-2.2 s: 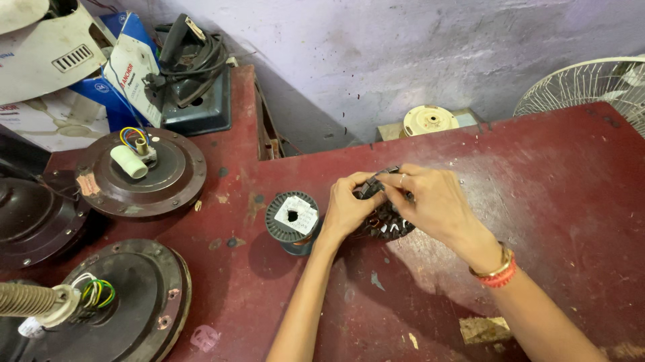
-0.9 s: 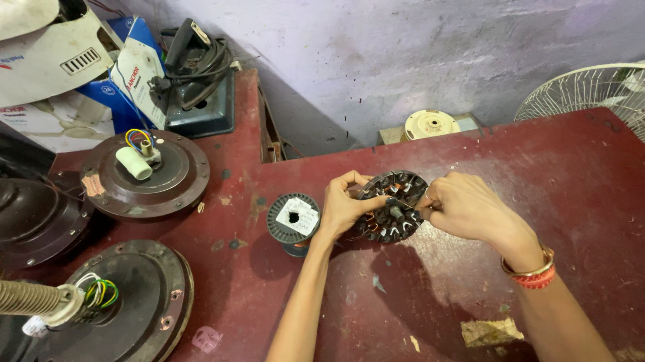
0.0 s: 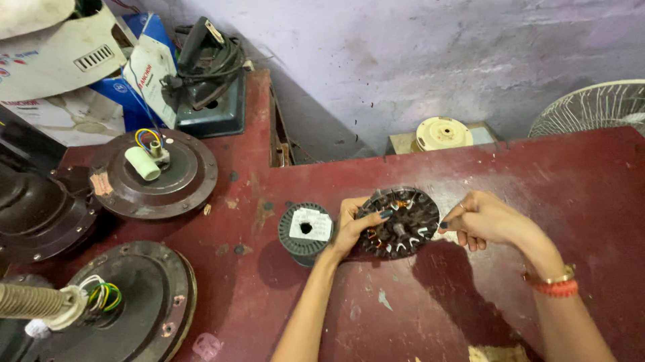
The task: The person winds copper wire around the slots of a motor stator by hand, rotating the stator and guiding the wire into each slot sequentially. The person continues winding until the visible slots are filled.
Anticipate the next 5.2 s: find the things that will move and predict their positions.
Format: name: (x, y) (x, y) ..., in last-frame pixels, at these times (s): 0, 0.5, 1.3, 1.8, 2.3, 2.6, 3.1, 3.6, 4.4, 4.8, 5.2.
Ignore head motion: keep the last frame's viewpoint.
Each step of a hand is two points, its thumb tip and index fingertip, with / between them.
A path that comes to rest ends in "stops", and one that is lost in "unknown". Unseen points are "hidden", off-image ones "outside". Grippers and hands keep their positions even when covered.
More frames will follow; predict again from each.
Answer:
black motor stator: (397, 223) (405, 250) (407, 266) (390, 218) (370, 198) (371, 194) (375, 205) (377, 208) (384, 210) stops
left hand: (383, 215)/(385, 216) (387, 243)/(390, 246) (390, 261)/(395, 259) (372, 214)/(376, 214) (353, 192)/(358, 191) (355, 186)/(360, 184) (367, 195)/(368, 184) (365, 198)/(365, 184) (372, 200)/(369, 189) (372, 199)/(371, 189) (370, 196)/(371, 194)
right hand: (454, 224)/(445, 230) (452, 250)/(447, 249) (457, 265)/(449, 262) (441, 220)/(434, 214) (421, 203)/(418, 196) (416, 199)/(415, 195) (397, 207)/(396, 200) (409, 193)/(403, 201) (419, 187)/(408, 186) (423, 165)/(402, 169) (425, 165)/(403, 160)

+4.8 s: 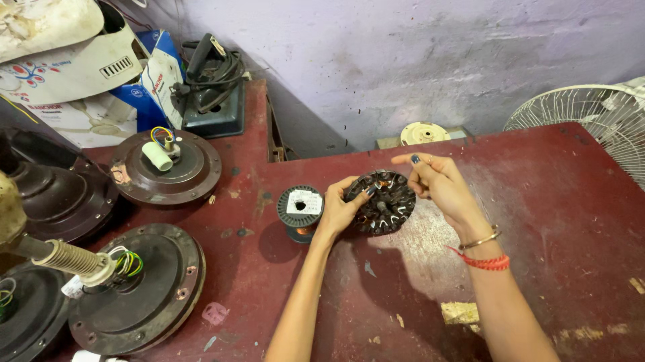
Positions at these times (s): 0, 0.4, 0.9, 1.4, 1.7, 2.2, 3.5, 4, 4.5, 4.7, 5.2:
left hand: (369, 193)/(369, 184) (368, 189)/(369, 189) (370, 190)/(367, 186) (370, 190)/(367, 189) (371, 190)/(367, 188) (370, 190)/(366, 190) (368, 190)/(367, 169) stops
right hand: (413, 162)/(396, 165) (416, 162)/(397, 157) (402, 172)/(386, 149) (394, 176)/(380, 159) (395, 169)/(390, 155) (396, 177)/(374, 150) (394, 181)/(378, 158) (386, 182)/(376, 164) (384, 183)/(375, 166) (385, 186)/(376, 170) (387, 187)/(380, 172)

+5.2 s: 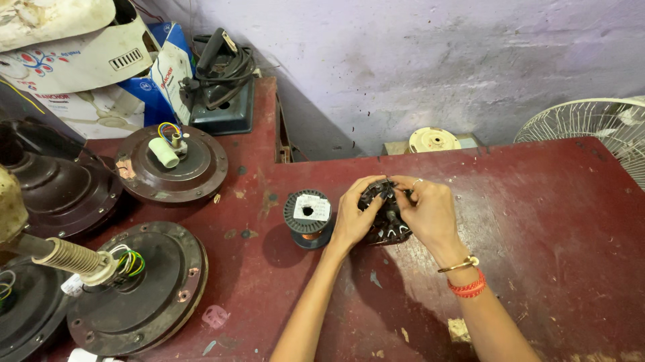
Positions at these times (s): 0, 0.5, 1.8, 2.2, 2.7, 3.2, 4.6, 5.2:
left hand: (381, 197)/(381, 178) (381, 199)/(379, 177) (382, 202)/(373, 176) (384, 208)/(386, 180) (381, 210)/(384, 176) (382, 207)/(385, 184) (380, 210)/(389, 186) (375, 211)/(394, 189)
right hand: (399, 193)/(393, 178) (394, 191)/(392, 186) (399, 207)/(383, 196) (414, 213)/(395, 202) (413, 207)/(397, 195) (409, 207)/(398, 200) (434, 178)/(414, 174) (420, 180)/(405, 165)

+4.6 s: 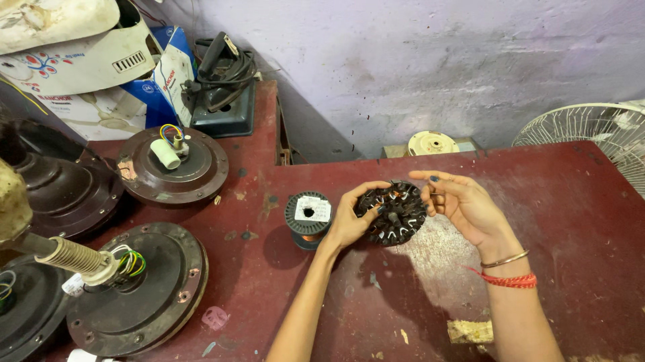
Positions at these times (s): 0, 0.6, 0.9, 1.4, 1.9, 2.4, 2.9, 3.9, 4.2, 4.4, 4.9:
left hand: (380, 212)/(388, 188) (375, 213)/(394, 192) (376, 212)/(392, 193) (378, 213)/(388, 194) (379, 209)/(376, 185) (377, 211)/(375, 182) (382, 208)/(376, 189) (381, 213)/(387, 184) stops
right hand: (433, 180)/(414, 176) (419, 183)/(405, 168) (407, 189)/(392, 167) (406, 184)/(386, 171) (398, 183)/(378, 177) (385, 195)/(370, 184) (408, 207)/(403, 201) (416, 224)/(402, 233) (426, 222)/(408, 231) (422, 230)/(425, 241) (467, 204)/(454, 219)

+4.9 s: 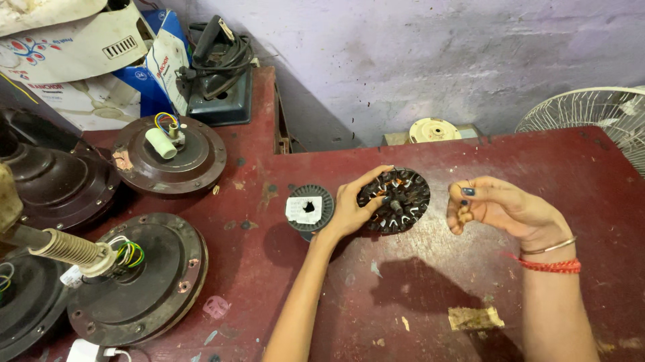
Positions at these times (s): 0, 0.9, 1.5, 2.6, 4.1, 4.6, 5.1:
spool of copper wire: (310, 212) (310, 212) (310, 212) (245, 236) (238, 206) stops
left hand: (381, 201)/(387, 167) (378, 203)/(368, 161) (335, 245)/(335, 183) (245, 227)/(247, 199) (292, 188)/(279, 155) (388, 188)/(387, 169) (388, 184)/(385, 173)
right hand: (470, 189)/(457, 204) (455, 200)/(473, 223) (447, 210)/(445, 226) (446, 210)/(440, 224) (440, 209)/(436, 224) (449, 198)/(441, 213) (439, 172)/(423, 159)

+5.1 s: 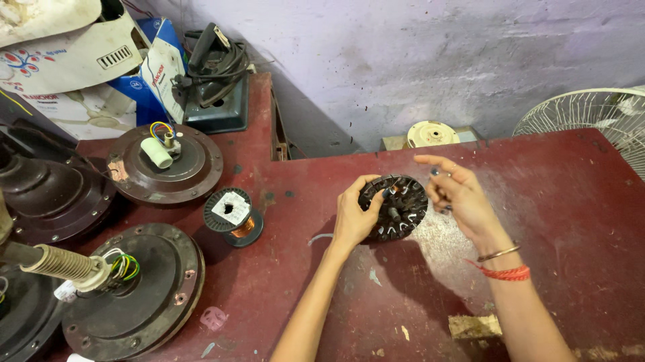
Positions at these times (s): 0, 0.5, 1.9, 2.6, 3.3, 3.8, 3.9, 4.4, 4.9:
left hand: (383, 190)/(380, 178) (380, 197)/(393, 173) (381, 198)/(378, 179) (382, 196)/(379, 185) (382, 195)/(378, 185) (383, 201)/(372, 181) (382, 202)/(372, 175) (383, 199)/(379, 178) (384, 199)/(380, 178)
right hand: (433, 177)/(417, 164) (416, 183)/(399, 156) (390, 198)/(382, 186) (400, 201)/(389, 190) (400, 199)/(388, 189) (415, 218)/(401, 215) (417, 225)/(400, 225) (436, 219)/(422, 219) (437, 221)/(420, 232)

